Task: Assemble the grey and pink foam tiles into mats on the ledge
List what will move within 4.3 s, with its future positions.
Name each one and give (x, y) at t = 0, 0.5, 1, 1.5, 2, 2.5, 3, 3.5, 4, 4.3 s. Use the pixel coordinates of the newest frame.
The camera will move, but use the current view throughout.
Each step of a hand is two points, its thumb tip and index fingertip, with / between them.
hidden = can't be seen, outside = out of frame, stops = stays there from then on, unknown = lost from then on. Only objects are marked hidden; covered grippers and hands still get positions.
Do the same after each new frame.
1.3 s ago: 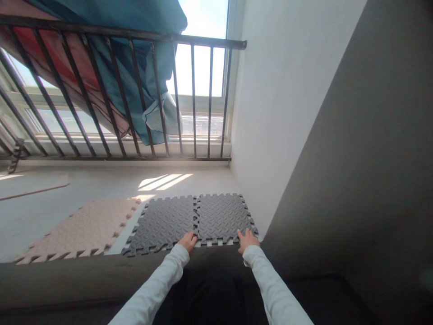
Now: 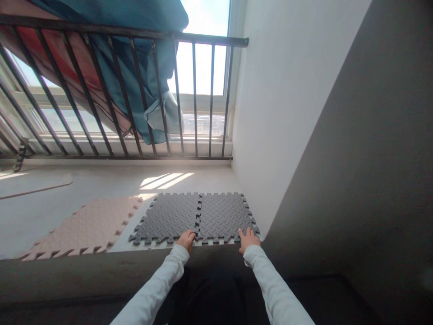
left hand: (189, 241)/(196, 236) (191, 241)/(197, 238) (191, 244)/(197, 239) (196, 246)/(198, 233) (197, 232)/(197, 222) (199, 228)/(197, 225) (200, 222)/(199, 216) (203, 216)/(199, 208) (203, 212)/(200, 207) (202, 209)/(199, 203)

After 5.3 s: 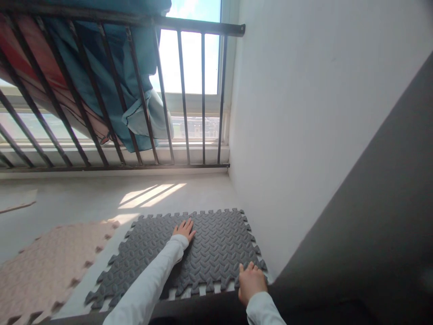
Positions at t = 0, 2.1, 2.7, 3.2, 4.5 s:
grey foam tile: (146, 255) (154, 250) (150, 253) (136, 253) (136, 253)
grey foam tile: (223, 248) (221, 260) (219, 260) (227, 259) (227, 259)
pink foam tile: (44, 269) (44, 269) (44, 269) (44, 269) (46, 253)
left hand: (194, 231)/(194, 222) (122, 310)/(125, 276) (183, 309)/(190, 278) (83, 304)/(94, 284) (68, 258)/(65, 258)

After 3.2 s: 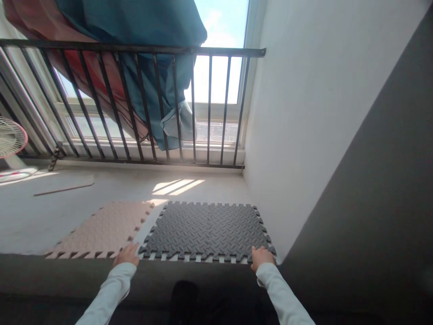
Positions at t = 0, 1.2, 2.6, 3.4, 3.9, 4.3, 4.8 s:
pink foam tile: (105, 228) (119, 214) (205, 231) (205, 231) (206, 231) (212, 226) (229, 200)
left hand: (135, 256)/(140, 245) (133, 218)/(130, 219) unknown
right hand: (255, 267)/(253, 249) (254, 267)/(253, 253) (289, 277)/(275, 254) unknown

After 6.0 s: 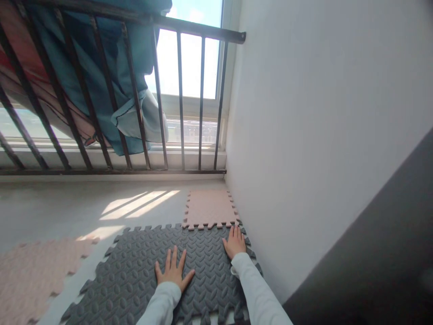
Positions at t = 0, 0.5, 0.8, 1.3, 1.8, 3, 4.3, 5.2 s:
right hand: (226, 239)/(233, 226) (226, 230)/(234, 219) (226, 228)/(227, 218) (225, 229)/(228, 220) (225, 228)/(225, 220) (218, 228)/(211, 222) (194, 232)/(192, 223) (225, 262)/(221, 239)

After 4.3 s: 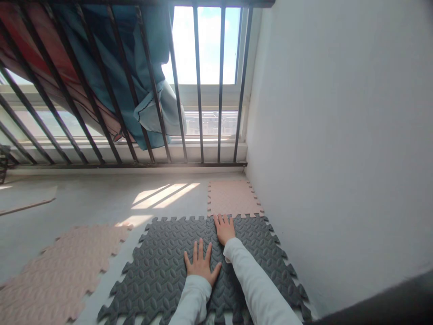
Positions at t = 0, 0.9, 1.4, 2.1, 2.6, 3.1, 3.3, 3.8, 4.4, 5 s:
grey foam tile: (166, 264) (166, 264) (166, 264) (166, 264) (166, 264) (166, 264) (166, 264) (166, 264) (164, 269) (159, 276)
grey foam tile: (249, 259) (249, 259) (249, 259) (249, 259) (249, 259) (249, 259) (249, 259) (249, 259) (246, 269) (249, 274)
left hand: (218, 261)/(210, 243) (217, 259)/(210, 242) (189, 272)/(180, 253) (180, 292)/(172, 267) (176, 298)/(171, 272) (176, 299)/(172, 271) (177, 302)/(172, 271) (177, 303)/(171, 271) (164, 319)/(171, 301) (154, 316)/(165, 306)
right hand: (218, 225)/(214, 216) (253, 259)/(247, 235) outside/(302, 305) (256, 257)/(256, 242) (244, 226)/(251, 217) (246, 222)/(250, 217) (245, 221)/(251, 215) (243, 225)/(248, 220) (241, 305)/(241, 294) (236, 311)/(234, 296)

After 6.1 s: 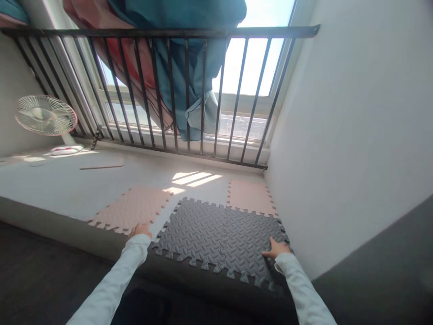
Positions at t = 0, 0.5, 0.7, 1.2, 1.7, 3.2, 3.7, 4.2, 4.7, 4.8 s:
pink foam tile: (133, 209) (139, 203) (142, 200) (198, 187) (209, 188) hidden (209, 188) stops
right hand: (263, 252)/(270, 239) (264, 255)/(269, 243) (263, 255)/(270, 243) (263, 257)/(270, 240) stops

